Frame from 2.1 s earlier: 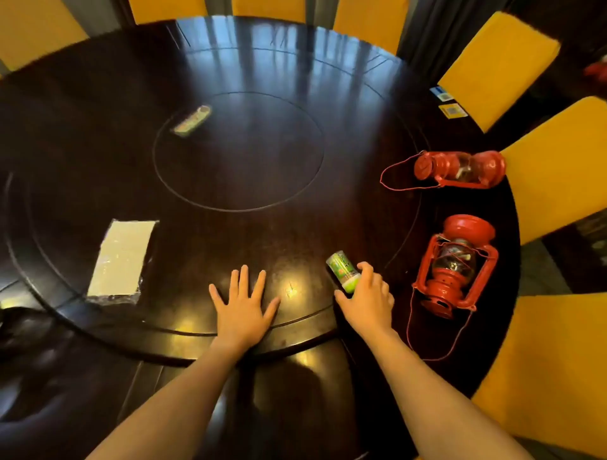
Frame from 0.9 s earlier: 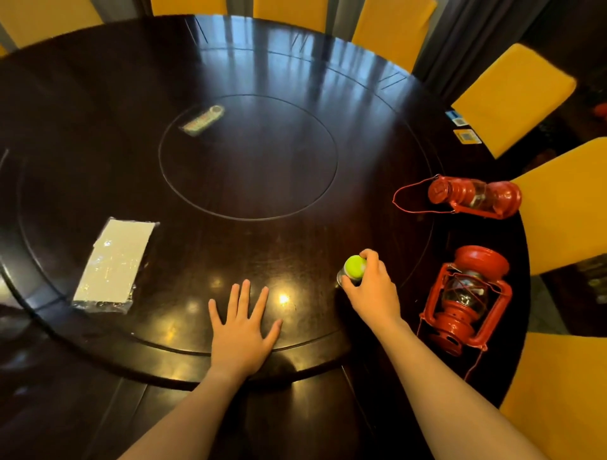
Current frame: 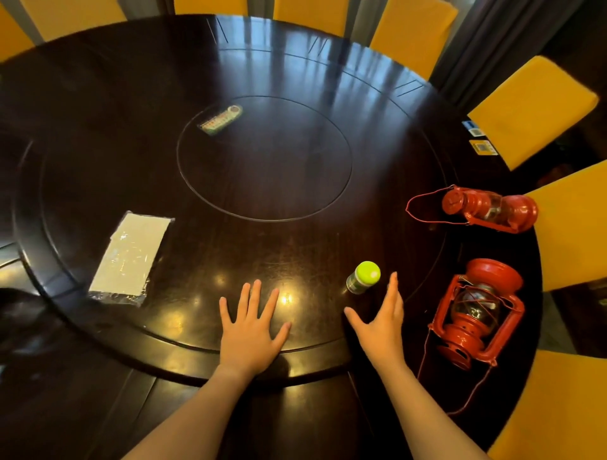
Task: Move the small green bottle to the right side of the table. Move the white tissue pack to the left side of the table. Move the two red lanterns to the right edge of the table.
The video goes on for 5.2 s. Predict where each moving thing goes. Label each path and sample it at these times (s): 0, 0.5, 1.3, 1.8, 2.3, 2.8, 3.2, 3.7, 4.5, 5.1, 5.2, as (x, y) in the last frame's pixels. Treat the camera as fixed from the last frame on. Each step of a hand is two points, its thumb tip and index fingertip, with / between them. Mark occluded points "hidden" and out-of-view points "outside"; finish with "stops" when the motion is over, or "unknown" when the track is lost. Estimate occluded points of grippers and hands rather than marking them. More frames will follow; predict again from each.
white tissue pack: (132, 257) (132, 257) (138, 248) (117, 224) (117, 248) (119, 241) (119, 246) (119, 252) (119, 252) hidden hidden
left hand: (287, 324)/(274, 291) (164, 316)/(155, 295) (129, 286)/(128, 286) (75, 238)/(80, 233) (84, 262)/(52, 259) (101, 242)/(106, 243) (126, 265)/(96, 250) (160, 321)/(162, 293) (324, 334)/(321, 304) (414, 385)/(430, 354) (412, 382)/(428, 351)
right hand: (347, 308)/(396, 272) (202, 318)/(199, 304) (169, 324)/(185, 291) (169, 324)/(184, 289) (169, 324)/(184, 289) (169, 326)/(183, 291) (167, 324)/(183, 290) (167, 328)/(181, 292) (390, 343)/(411, 317) (434, 423)/(440, 385) (437, 419)/(440, 387)

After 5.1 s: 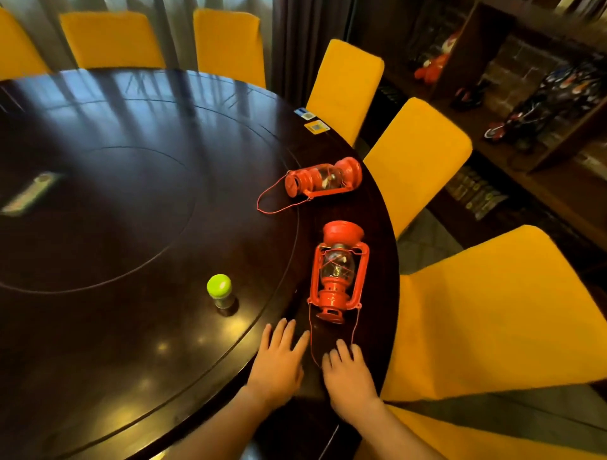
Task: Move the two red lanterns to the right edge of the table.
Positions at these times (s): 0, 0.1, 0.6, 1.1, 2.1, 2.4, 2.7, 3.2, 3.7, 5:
red lantern: (338, 270) (338, 270) (338, 270) (339, 266) (351, 232) (354, 231) (352, 253) (354, 256) (353, 257) (349, 263)
left hand: (299, 363)/(306, 327) (299, 360)/(304, 325) (290, 352)/(295, 314) (283, 342)/(274, 304) (276, 346)/(273, 313) (277, 344)/(274, 309) (281, 338)/(277, 305) (282, 337)/(278, 304) (283, 339)/(278, 306) (282, 200)/(276, 199)
right hand: (332, 384)/(328, 348) (335, 379)/(331, 349) (338, 369)/(332, 361) (327, 320)/(320, 315) (371, 195)/(367, 190) (383, 172)/(377, 169) (389, 181)/(383, 177) (397, 191)/(393, 187) (395, 200)/(390, 203) (358, 250)/(371, 222)

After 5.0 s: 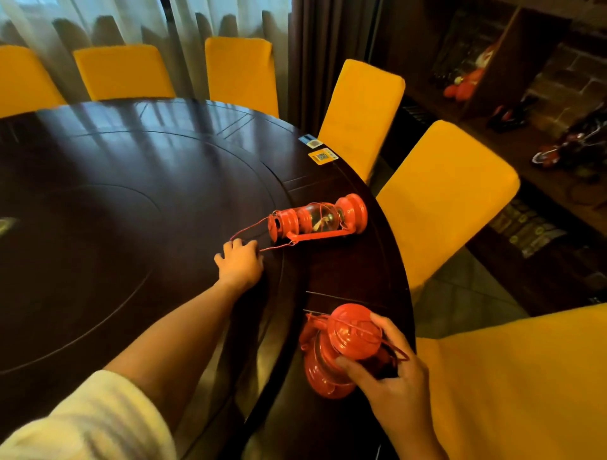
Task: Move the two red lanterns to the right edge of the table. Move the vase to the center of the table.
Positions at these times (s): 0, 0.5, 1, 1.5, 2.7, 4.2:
red lantern: (341, 349) (351, 349) (353, 344) (354, 337) (350, 357) (294, 436)
red lantern: (319, 219) (329, 216) (340, 192) (326, 203) (329, 219) (329, 219)
left hand: (261, 255)/(255, 251) (284, 207)/(289, 207) (329, 151)/(323, 150) (338, 124)/(336, 132) (320, 178)/(309, 145) outside
right hand: (334, 369)/(362, 315) (340, 362)/(371, 312) (334, 365)/(367, 309) (335, 360)/(369, 304) (338, 362)/(366, 311) (172, 366)/(250, 258)

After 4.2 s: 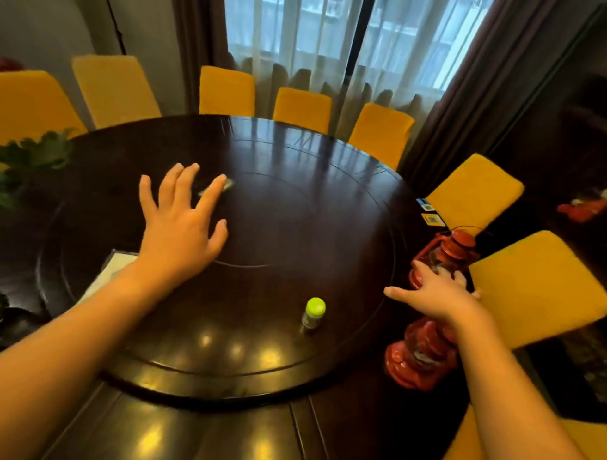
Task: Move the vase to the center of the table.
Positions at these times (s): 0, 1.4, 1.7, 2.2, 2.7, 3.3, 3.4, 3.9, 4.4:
glass vase with green leaves: (11, 322) (11, 322) (8, 305) outside (55, 233) (225, 196) (238, 197) (255, 199) (253, 198)
left hand: (219, 222)/(214, 176) outside outside outside outside (204, 186)/(190, 164) (223, 189)/(209, 165) (245, 194)/(237, 175) (243, 192)/(237, 175)
right hand: (385, 288)/(418, 261) outside outside outside outside/(40, 192) (210, 180)/(243, 168) (227, 183)/(255, 174) (251, 188)/(275, 182) (250, 187)/(273, 182)

